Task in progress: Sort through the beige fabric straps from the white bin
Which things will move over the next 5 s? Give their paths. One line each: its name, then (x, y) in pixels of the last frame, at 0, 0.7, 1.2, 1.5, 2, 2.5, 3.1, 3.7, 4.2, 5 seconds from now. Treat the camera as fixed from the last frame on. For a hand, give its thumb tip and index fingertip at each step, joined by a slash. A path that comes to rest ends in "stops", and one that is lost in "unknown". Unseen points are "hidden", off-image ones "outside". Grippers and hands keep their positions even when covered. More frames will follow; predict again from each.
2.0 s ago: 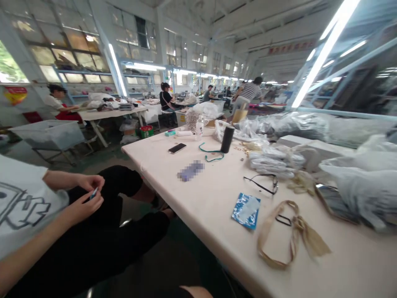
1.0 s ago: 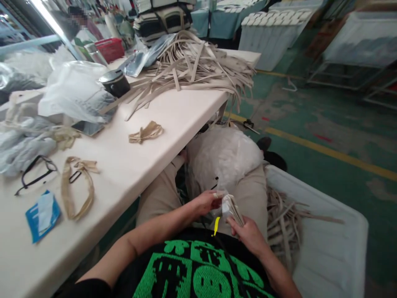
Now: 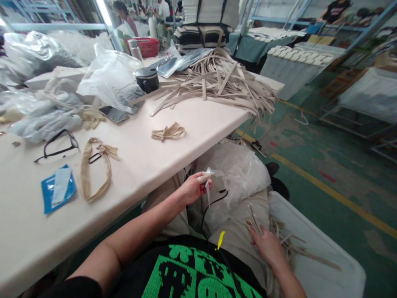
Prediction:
bundle of beige fabric straps: (255, 223) (232, 182) (244, 169) (244, 161) (233, 169) (208, 201) (213, 196) (226, 191) (227, 194) (217, 193)
clear plastic sleeve: (208, 182) (209, 199) (218, 186) (215, 185) (201, 176) (191, 177) (192, 177) (195, 179) (197, 182) (199, 185)
left hand: (212, 176)/(210, 177) (208, 207)/(211, 209) (214, 201)/(216, 202) (209, 206)/(211, 212) (204, 194)/(202, 200) (197, 179)/(198, 183) (197, 180)/(198, 182) (201, 182)/(200, 185) (203, 183)/(200, 186) (205, 188)/(203, 192)
right hand: (248, 225)/(246, 227) (216, 185)/(216, 190) (227, 171)/(229, 174) (227, 165)/(228, 167) (217, 175)/(218, 182) (199, 210)/(202, 220) (212, 197)/(204, 204) (214, 195)/(213, 199) (211, 197)/(216, 204) (211, 195)/(214, 199)

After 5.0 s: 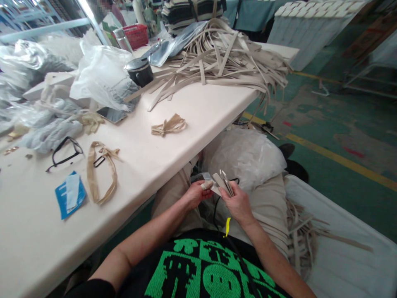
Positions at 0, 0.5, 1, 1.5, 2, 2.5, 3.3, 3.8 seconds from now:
bundle of beige fabric straps: (226, 185) (221, 182) (236, 193) (255, 207) (246, 201) (254, 208) (248, 210) (244, 197)
clear plastic sleeve: (207, 178) (206, 178) (204, 177) (216, 183) (218, 183) (214, 183) (217, 182) (226, 193)
beige fabric strap: (216, 189) (215, 186) (233, 201) (236, 200) (231, 197) (233, 202) (231, 199) (240, 213)
left hand: (213, 181)/(212, 184) (217, 184)/(215, 188) (212, 179)/(213, 183) (229, 191)/(227, 194) (233, 197)/(233, 199) (225, 190)/(228, 194) (225, 187)/(225, 190) (235, 198)/(231, 200)

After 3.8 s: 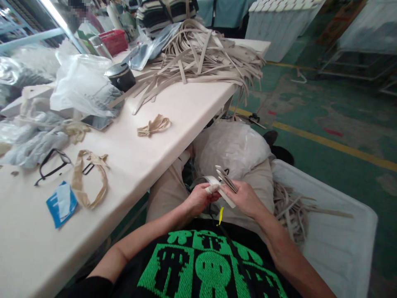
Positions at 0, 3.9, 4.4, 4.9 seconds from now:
bundle of beige fabric straps: (228, 182) outside outside (243, 174)
beige fabric strap: (226, 197) (330, 207) (348, 231) hidden
left hand: (220, 184)/(218, 188) (262, 222)/(258, 216) (209, 166)/(208, 161) (196, 157)/(200, 157)
right hand: (221, 186)/(221, 192) (393, 198)/(387, 201) (381, 238)/(387, 235) (244, 181)/(241, 182)

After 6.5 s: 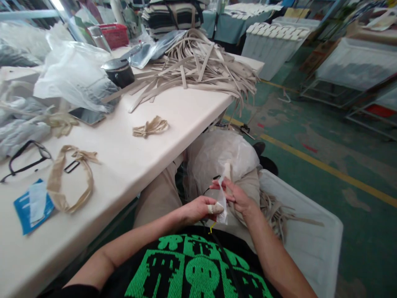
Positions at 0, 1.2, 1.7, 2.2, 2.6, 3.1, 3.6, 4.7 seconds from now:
bundle of beige fabric straps: (228, 174) (220, 183) (225, 182) (224, 188) (239, 188) (224, 187) (224, 191) (217, 190)
clear plastic sleeve: (221, 203) (210, 204) (215, 206) (199, 176) (193, 174) (195, 178) (188, 179) (190, 184)
beige fabric strap: hidden hidden hidden hidden (215, 194) (213, 186) (204, 188) (203, 190)
left hand: (225, 208)/(221, 214) (210, 211)/(205, 211) (218, 204)/(218, 209) (207, 171)/(203, 175) (203, 169)/(202, 174) (211, 180)/(210, 184) (209, 185)/(211, 190) (210, 190)/(213, 192)
right hand: (222, 179)/(213, 186) (212, 191)/(212, 192) (218, 191)/(214, 190) (225, 187)/(214, 192) (218, 193)/(221, 196) (215, 185)/(217, 184) (216, 194)/(222, 208) (209, 196)/(218, 203)

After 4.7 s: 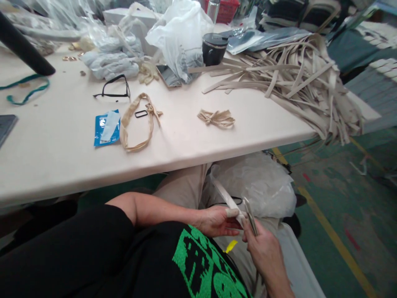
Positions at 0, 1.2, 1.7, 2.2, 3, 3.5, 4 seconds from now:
bundle of beige fabric straps: (251, 219) (257, 225) (273, 240) (268, 241) (250, 241) (299, 266) outside
clear plastic sleeve: (223, 192) (229, 196) (237, 198) (232, 191) (234, 200) hidden hidden
beige fabric strap: (234, 208) (241, 214) (250, 220) (247, 221) (242, 215) (264, 266) (255, 240)
left hand: (243, 213)/(245, 217) (246, 208)/(249, 215) (254, 216)/(261, 223) (246, 201)/(249, 206) (241, 207)/(246, 215) (231, 189)/(238, 197) (274, 231)/(266, 236)
right hand: (242, 219)/(241, 229) (248, 226)/(246, 244) (254, 234)/(252, 255) (251, 233)/(244, 247) (251, 235)/(245, 222) unknown

